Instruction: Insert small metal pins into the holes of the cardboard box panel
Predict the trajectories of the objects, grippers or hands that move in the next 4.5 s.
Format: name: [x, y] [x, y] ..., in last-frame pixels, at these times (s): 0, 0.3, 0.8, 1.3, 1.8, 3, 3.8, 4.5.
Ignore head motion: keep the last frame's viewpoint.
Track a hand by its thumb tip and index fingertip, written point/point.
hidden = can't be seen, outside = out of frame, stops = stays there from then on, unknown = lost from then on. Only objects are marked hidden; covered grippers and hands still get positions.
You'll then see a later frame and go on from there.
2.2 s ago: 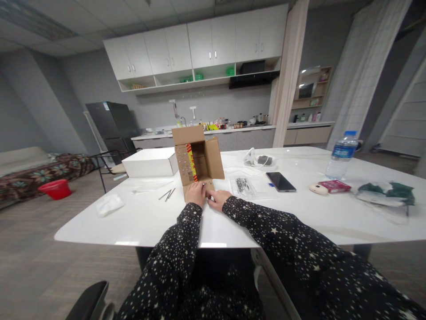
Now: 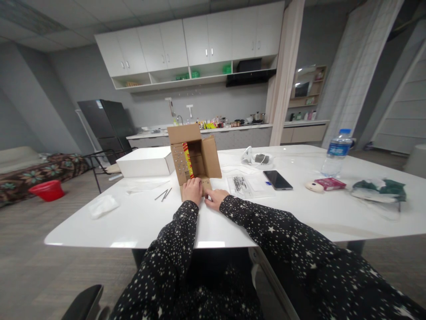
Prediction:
left hand: [201, 184]/[201, 183] [201, 184]/[202, 182] [202, 184]/[203, 182] [202, 182]/[203, 178] [202, 184]/[204, 179] [201, 183]/[202, 181] [203, 188]/[203, 186] [204, 192]/[205, 191]

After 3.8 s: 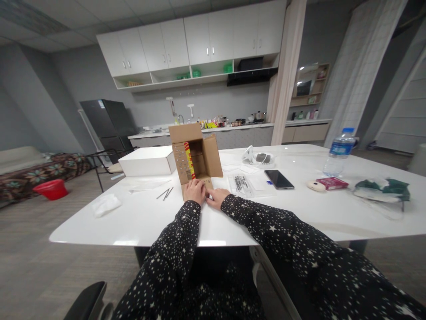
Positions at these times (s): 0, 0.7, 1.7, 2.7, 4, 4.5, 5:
left hand: [204, 187]/[205, 185] [205, 191]/[207, 191] [205, 196]/[208, 194] [203, 194]/[205, 192] [196, 192]/[194, 185] [195, 191]/[194, 187] [191, 190]/[191, 187]

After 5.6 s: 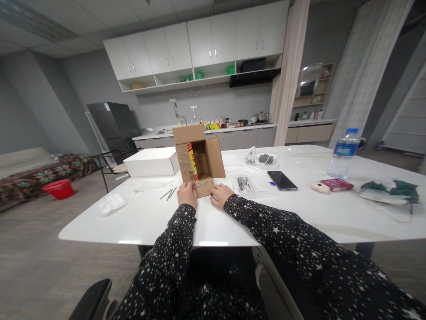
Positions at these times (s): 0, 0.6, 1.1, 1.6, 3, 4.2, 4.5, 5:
left hand: [193, 189]/[195, 185] [193, 188]/[195, 184] [193, 187]/[193, 186] [192, 184]/[192, 183] [204, 195]/[206, 194] [197, 191]/[198, 186] stops

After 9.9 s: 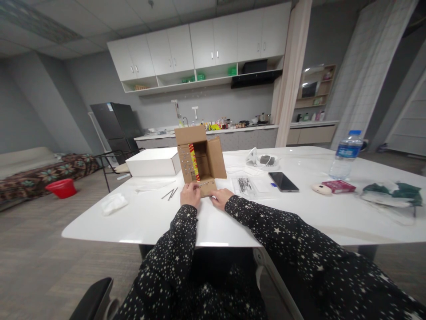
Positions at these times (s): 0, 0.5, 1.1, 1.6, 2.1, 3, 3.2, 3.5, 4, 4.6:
left hand: [197, 189]/[199, 187] [196, 187]/[197, 186] [202, 190]/[204, 188] [206, 194]/[208, 192] [208, 196]/[210, 194] [205, 196]/[208, 195] [205, 196]/[209, 195] [205, 196]/[209, 195] [201, 191]/[203, 188] [198, 191]/[197, 185]

